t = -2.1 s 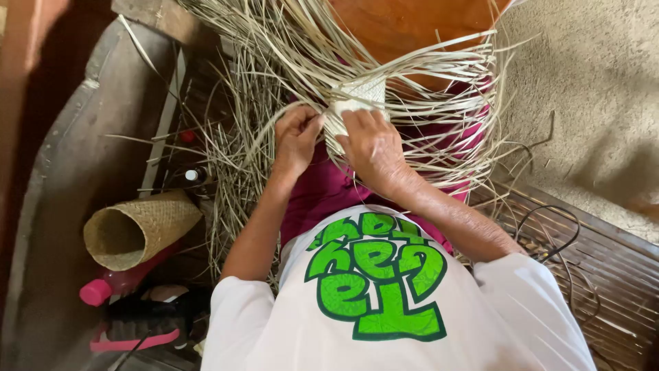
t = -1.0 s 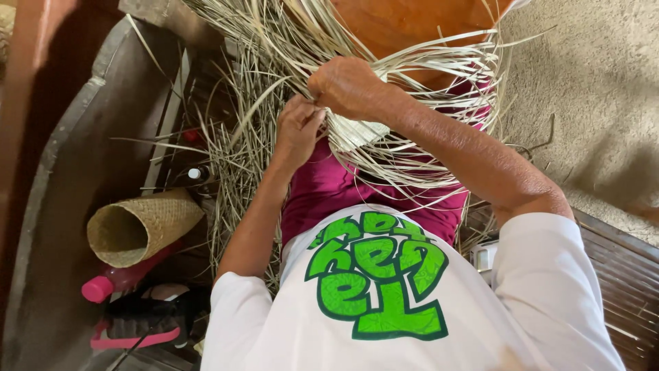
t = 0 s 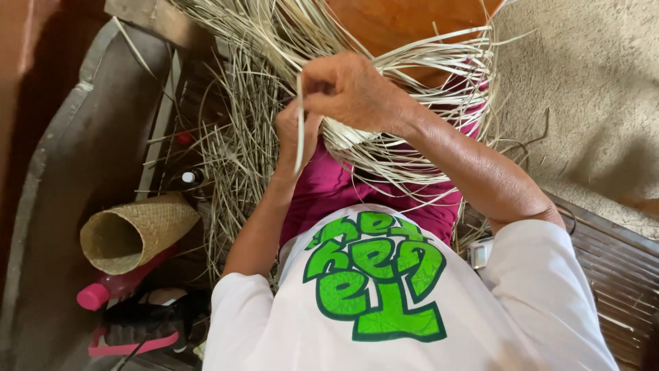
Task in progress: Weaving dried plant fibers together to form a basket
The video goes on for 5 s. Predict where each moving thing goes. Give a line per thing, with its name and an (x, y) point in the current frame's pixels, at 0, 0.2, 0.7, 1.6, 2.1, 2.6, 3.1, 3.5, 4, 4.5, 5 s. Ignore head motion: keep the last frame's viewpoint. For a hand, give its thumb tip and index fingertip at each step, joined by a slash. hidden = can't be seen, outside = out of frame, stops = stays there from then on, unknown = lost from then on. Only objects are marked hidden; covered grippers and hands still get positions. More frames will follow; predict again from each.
right hand: (315, 103)/(308, 102) (338, 110)/(349, 112) (338, 120)/(336, 122) (322, 82)/(323, 78) (312, 73)/(319, 84) (317, 120)/(329, 118) (338, 116)/(345, 117) (338, 113)/(340, 112) (335, 109)/(332, 106) (328, 70)/(334, 79) (335, 114)/(343, 105)

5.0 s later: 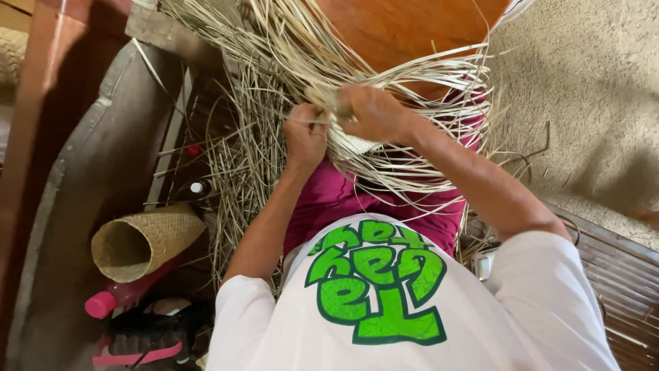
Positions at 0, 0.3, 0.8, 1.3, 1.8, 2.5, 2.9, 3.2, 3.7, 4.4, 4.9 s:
left hand: (326, 111)/(325, 119) (331, 114)/(328, 114) (334, 121)/(329, 130) (242, 59)/(241, 62) (331, 117)/(327, 129) (335, 128)/(333, 122) (342, 132)/(336, 131) (341, 130)/(336, 125) (339, 131)/(335, 129) stops
right hand: (338, 125)/(345, 116) (361, 126)/(364, 120) (348, 155)/(347, 145) (358, 153)/(356, 151) (340, 160)/(356, 159) (349, 177)/(348, 179) (344, 177)/(352, 177) (341, 178)/(348, 180) (349, 176)/(350, 178) (362, 169)/(358, 168) (351, 172)/(367, 135)

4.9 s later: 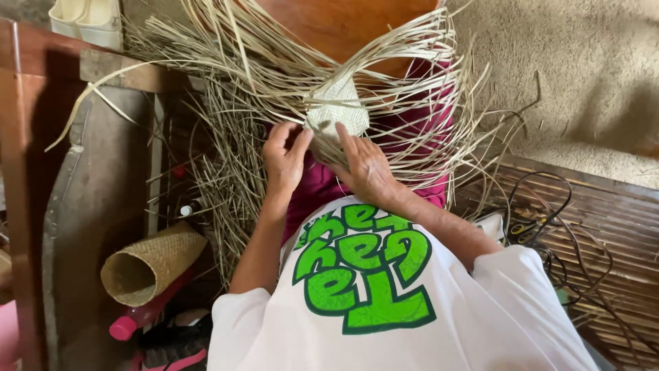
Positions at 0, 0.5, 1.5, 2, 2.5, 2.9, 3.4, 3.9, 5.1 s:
left hand: (311, 132)/(304, 125) (304, 126)/(301, 123) (290, 36)/(240, 6) (234, 85)/(180, 88) (298, 121)/(297, 124) (315, 115)/(309, 116) (320, 116)/(312, 109) (309, 108)/(301, 108) (312, 116)/(310, 109)
right hand: (332, 164)/(339, 125) (326, 166)/(328, 149) (340, 169)/(332, 159) (332, 154)/(339, 151) (321, 157)/(329, 153) (333, 145)/(332, 130) (326, 152)/(326, 142) (309, 121)/(299, 105) (310, 121)/(312, 109)

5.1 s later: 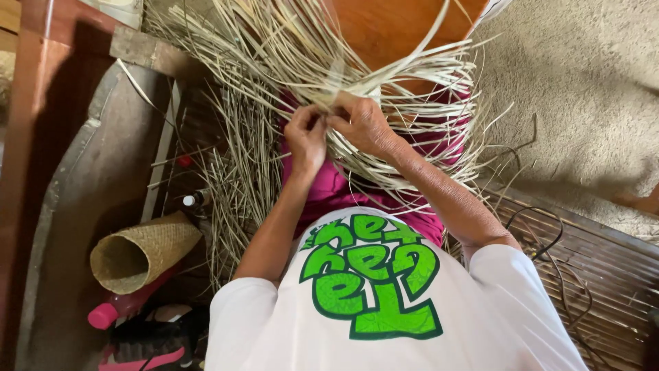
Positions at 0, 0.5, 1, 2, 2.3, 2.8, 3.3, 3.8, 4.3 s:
left hand: (330, 119)/(330, 112) (334, 105)/(326, 118) (323, 154)/(320, 169) (326, 117)/(320, 117) (322, 122)/(321, 123) (322, 119)/(324, 119) (320, 115)/(322, 117) (323, 109)/(325, 112) (326, 112)/(330, 109)
right hand: (330, 122)/(333, 111) (285, 188)/(275, 186) (361, 223)/(340, 215) (359, 139)/(360, 127) (337, 132)/(337, 139) (346, 131)/(349, 123) (315, 97)/(321, 102) (312, 89)/(327, 96) (342, 130)/(339, 129)

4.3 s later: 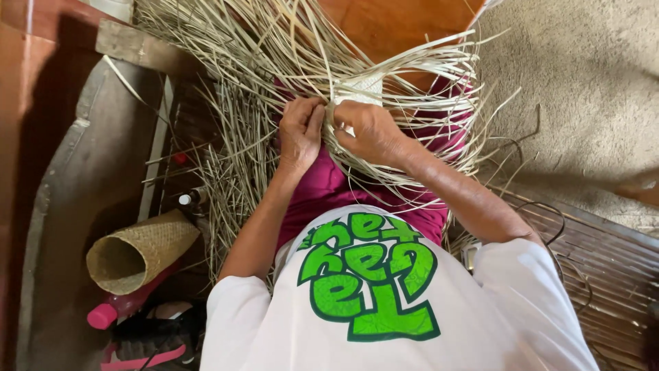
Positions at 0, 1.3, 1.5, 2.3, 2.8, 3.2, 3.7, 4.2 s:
right hand: (340, 127)/(337, 126) (347, 122)/(338, 116) (340, 115)/(319, 101) (325, 111)/(338, 106) (347, 114)/(357, 114) (337, 121)/(336, 122) (337, 113)/(324, 98) (343, 110)/(341, 99)

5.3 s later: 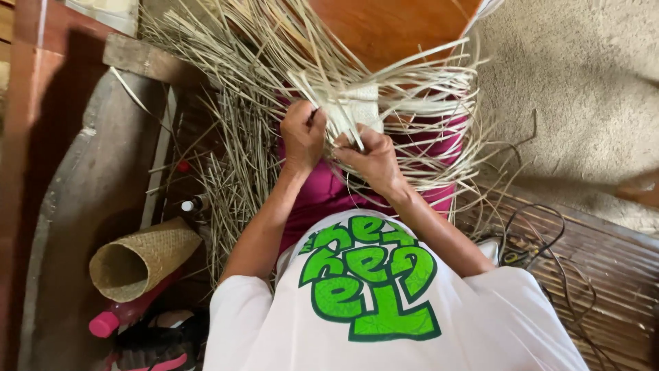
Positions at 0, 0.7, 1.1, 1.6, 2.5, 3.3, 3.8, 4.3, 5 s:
left hand: (323, 108)/(320, 113) (326, 112)/(317, 102) (325, 113)/(317, 122) (330, 117)/(326, 118) (311, 97)/(309, 98) (324, 113)/(318, 114) (323, 111)/(315, 110) (321, 111)/(319, 111) (310, 112)/(306, 121)
right hand: (331, 153)/(341, 140) (325, 92)/(330, 98) (322, 77)/(322, 88) (350, 133)/(362, 128) (352, 151)/(355, 159) (340, 152)/(349, 154) (323, 114)/(315, 108) (317, 118)/(321, 112) (243, 132)/(227, 117)

